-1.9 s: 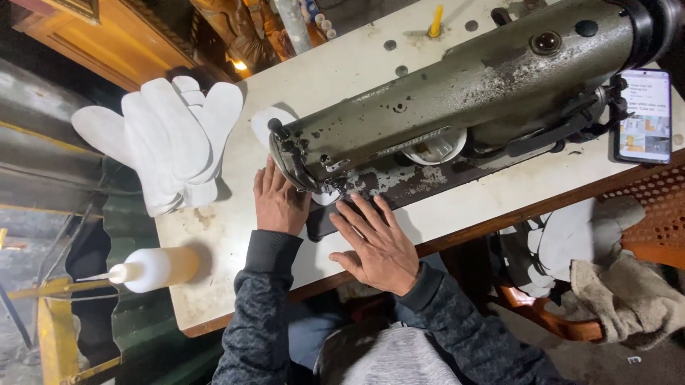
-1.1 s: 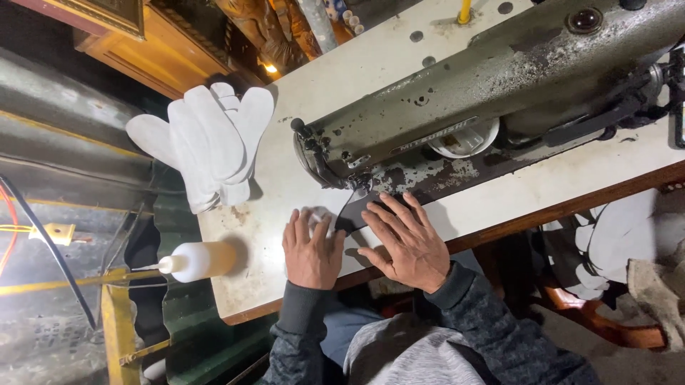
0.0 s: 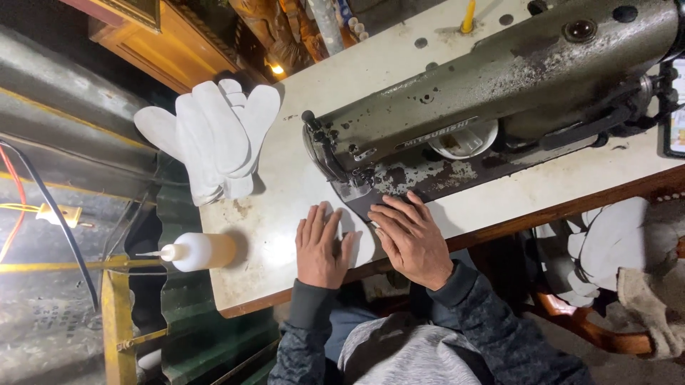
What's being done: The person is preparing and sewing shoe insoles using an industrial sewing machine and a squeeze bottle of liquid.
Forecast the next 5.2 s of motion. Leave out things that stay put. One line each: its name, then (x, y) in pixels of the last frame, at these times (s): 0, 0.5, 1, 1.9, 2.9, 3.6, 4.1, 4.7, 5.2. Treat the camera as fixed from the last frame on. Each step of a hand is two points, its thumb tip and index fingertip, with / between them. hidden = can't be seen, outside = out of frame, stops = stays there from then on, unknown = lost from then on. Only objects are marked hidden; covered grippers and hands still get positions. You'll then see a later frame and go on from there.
white shoe insole: (336, 212) (311, 203) (217, 129) stops
plastic squeeze bottle: (199, 251) (199, 251) (199, 251) (240, 252) (363, 251) (367, 248) (370, 244) (374, 242) (367, 254)
left hand: (357, 235)/(341, 211) (310, 259)/(324, 232) (225, 194)/(206, 174) (263, 260)/(225, 246) (350, 245)/(378, 248) (354, 242)/(377, 242) (355, 233)/(374, 233) (358, 231)/(378, 231) (366, 253)/(363, 235)
right hand: (377, 229)/(367, 213) (376, 235)/(367, 216) (369, 233)/(365, 218) (371, 234)/(366, 219) (405, 232)/(393, 213) (402, 241)/(395, 215) (402, 251)/(397, 216) (407, 249)/(399, 215) (404, 228)/(397, 209)

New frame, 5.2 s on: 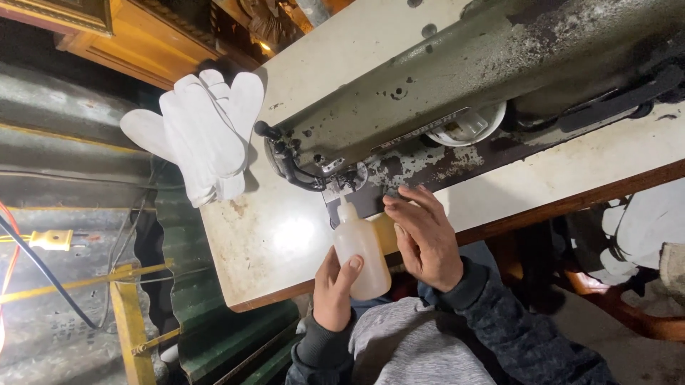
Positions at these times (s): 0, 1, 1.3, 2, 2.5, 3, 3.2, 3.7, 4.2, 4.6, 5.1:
plastic squeeze bottle: (360, 255) (327, 274) (334, 272) (351, 281) (352, 276) (355, 280) (361, 290) (364, 287) (361, 289) (361, 298) (361, 296)
left hand: (356, 257)/(359, 231) (333, 290)/(316, 253) (340, 292)/(321, 253) (360, 305)/(335, 254) (365, 300)/(332, 255) (371, 301)/(333, 256) (372, 308)/(349, 260) (378, 305)/(350, 261) (374, 305)/(347, 262) (365, 312)/(356, 269) (370, 309)/(352, 269)
right hand: (398, 226)/(388, 207) (348, 181)/(362, 188) (345, 208)/(349, 206) (349, 235)/(338, 233) (350, 249)/(345, 243) (363, 249)/(350, 231) (367, 252)/(355, 228) (370, 250)/(364, 237) (366, 242)/(354, 232) (366, 249)/(353, 245) (365, 247)/(352, 243)

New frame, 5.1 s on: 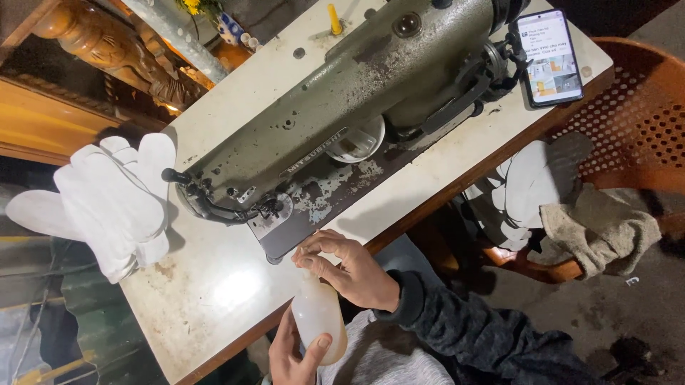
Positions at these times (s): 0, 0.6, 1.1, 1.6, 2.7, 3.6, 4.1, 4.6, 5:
plastic squeeze bottle: (318, 318) (302, 303) (306, 276) (308, 261) (313, 258) (316, 275) (247, 296) (171, 319) (153, 320)
left hand: (327, 326)/(304, 295) (285, 304)/(310, 284) (284, 279)/(319, 263) (286, 264)/(322, 248) (291, 261)/(322, 244) (297, 282)/(315, 264) unknown
right hand: (306, 262)/(294, 263) (320, 233)/(315, 211) (338, 213)/(332, 198) (343, 212)/(336, 199) (346, 213)/(340, 202) (349, 213)/(339, 205) (544, 248)/(566, 233) (586, 278)/(600, 269) (599, 249)/(612, 261)

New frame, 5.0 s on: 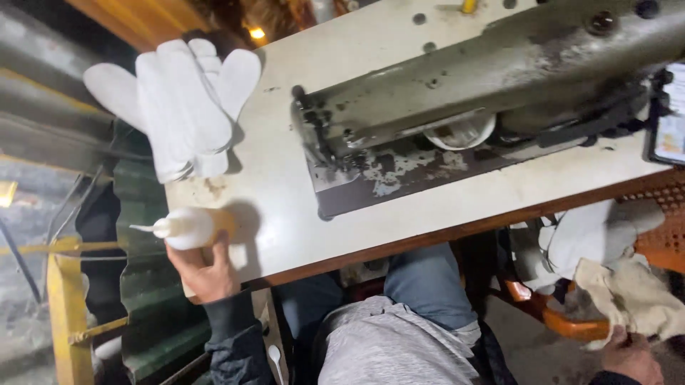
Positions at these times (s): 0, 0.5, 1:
left hand: (222, 234)/(168, 229) (252, 264)/(228, 261) (289, 271)/(285, 261)
right hand: (619, 322)/(626, 338) (626, 281)/(627, 271) (544, 250)/(548, 241)

